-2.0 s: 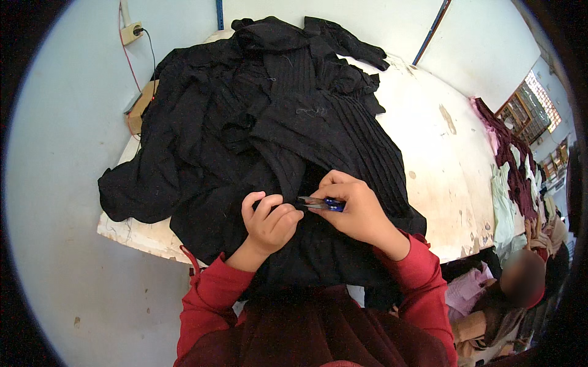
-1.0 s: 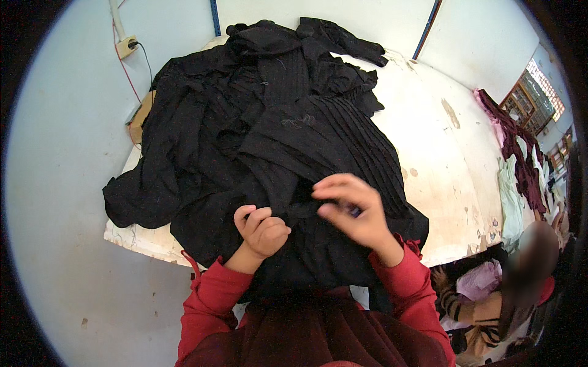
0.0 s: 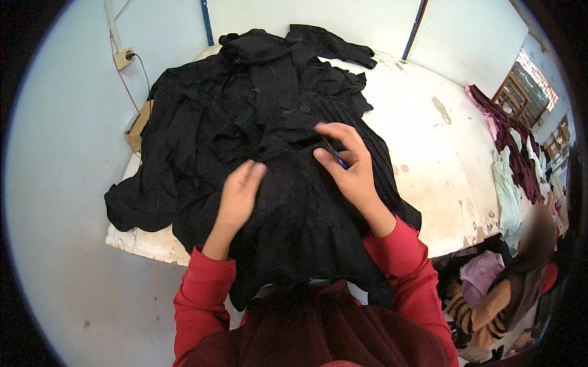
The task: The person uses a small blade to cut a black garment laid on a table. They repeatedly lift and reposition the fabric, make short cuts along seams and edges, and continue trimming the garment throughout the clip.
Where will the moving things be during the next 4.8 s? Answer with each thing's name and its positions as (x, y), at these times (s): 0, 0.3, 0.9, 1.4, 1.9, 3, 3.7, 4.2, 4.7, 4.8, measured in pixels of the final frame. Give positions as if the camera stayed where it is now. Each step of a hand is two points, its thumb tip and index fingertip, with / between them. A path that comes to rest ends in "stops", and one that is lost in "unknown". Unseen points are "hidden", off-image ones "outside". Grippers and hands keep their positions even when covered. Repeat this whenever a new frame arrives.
black pleated garment: (294, 193) (289, 186) (287, 186) (291, 180) (285, 191) (276, 200) (273, 198) (277, 196) (277, 192) (278, 188)
blue thread snips: (335, 154) (346, 194) (370, 138) hidden hidden (335, 255) (325, 280) (328, 276) (323, 290) (318, 284)
left hand: (262, 165)/(260, 178) (200, 166)/(222, 155) (214, 139)/(222, 155) (248, 156)/(221, 112) (252, 236)/(244, 194) (203, 200)/(189, 181) (305, 286)/(316, 282) (306, 296)/(313, 300) (290, 229)/(309, 224) (295, 222)/(310, 221)
right hand: (313, 157)/(319, 125) (328, 194)/(330, 183) (349, 121)/(346, 119) (337, 158)/(344, 130) (342, 230)/(343, 208) (314, 258)/(313, 253) (310, 293)/(310, 266) (327, 278)/(316, 270) (315, 287)/(305, 282) (311, 285)/(302, 278)

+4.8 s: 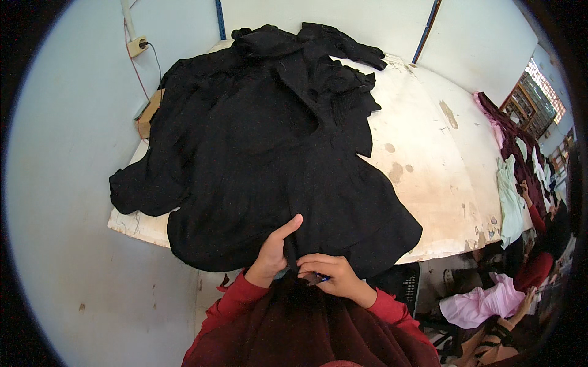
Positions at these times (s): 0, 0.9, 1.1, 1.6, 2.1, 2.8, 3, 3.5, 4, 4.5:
blue thread snips: (317, 278) (330, 138) (373, 142) (336, 224) (328, 225) (329, 220) (331, 219) (334, 226) (330, 223) (323, 224)
left hand: (298, 213)/(312, 214) (296, 223)/(305, 223) (295, 224)/(305, 223) (299, 233)/(307, 223) (300, 237)/(311, 227) (305, 244)/(302, 228) (305, 242)/(313, 232) (305, 240)/(316, 229) (299, 242)/(313, 232) (287, 243)/(314, 237)
right hand: (309, 279)/(301, 270) (313, 137)/(313, 131) (354, 138)/(358, 129) (313, 227)/(314, 210) (315, 226)/(320, 213) (309, 221)/(309, 222) (313, 223)/(311, 216) (319, 229)/(324, 215) (316, 226)/(320, 211) (310, 230)/(314, 214)

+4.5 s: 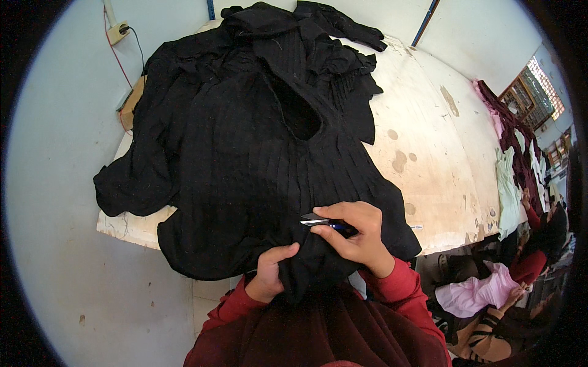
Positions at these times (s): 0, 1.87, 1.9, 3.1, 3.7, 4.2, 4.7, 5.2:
black pleated garment: (277, 183) (277, 192) (277, 191) (279, 191) (277, 195) (277, 194) (281, 195) (281, 197)
blue thread snips: (328, 224) (320, 216) (321, 215) (317, 212) (325, 232) (320, 234) (326, 220) (322, 242)
left hand: (288, 243)/(316, 234) (297, 246)/(298, 229) (296, 244)/(298, 229) (304, 248)/(289, 219) (303, 253)/(303, 229) (304, 256)/(302, 231) (301, 252)/(302, 233) (284, 242)/(297, 230)
right hand: (313, 230)/(318, 212) (300, 229)/(294, 225) (302, 229)/(292, 225) (291, 212)/(289, 201) (304, 241)/(307, 217) (302, 240)/(305, 223) (302, 230)/(297, 229) (306, 247)/(311, 228)

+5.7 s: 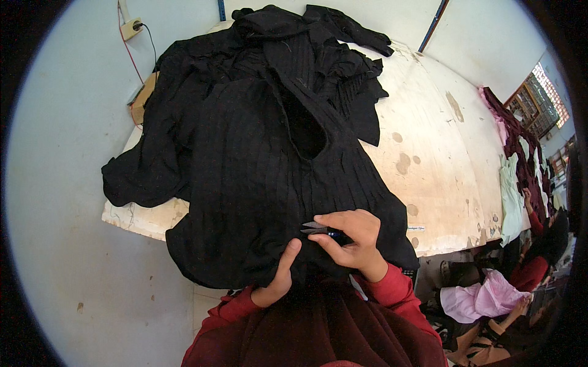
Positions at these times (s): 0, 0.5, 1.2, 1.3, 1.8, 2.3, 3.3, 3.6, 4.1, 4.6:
blue thread snips: (325, 231) (321, 231) (320, 258) (317, 260) (354, 211) (335, 234) (321, 252) (336, 236) (339, 235) (329, 237)
left hand: (287, 239)/(300, 227) (286, 240)/(301, 227) (292, 265)/(314, 247) (286, 260)/(310, 246) (294, 241)/(292, 228) (292, 241)/(295, 234) (296, 252)/(311, 239) (291, 238)/(312, 230) (295, 244)/(312, 232) (288, 246)/(303, 230)
right hand: (311, 236)/(316, 221) (311, 237)/(317, 222) (307, 251)/(296, 238) (306, 250)/(294, 241) (324, 205)/(324, 196) (324, 239)/(327, 223) (304, 248)/(298, 230) (320, 244)/(322, 218) (321, 241)/(327, 223) (313, 240)/(319, 227)

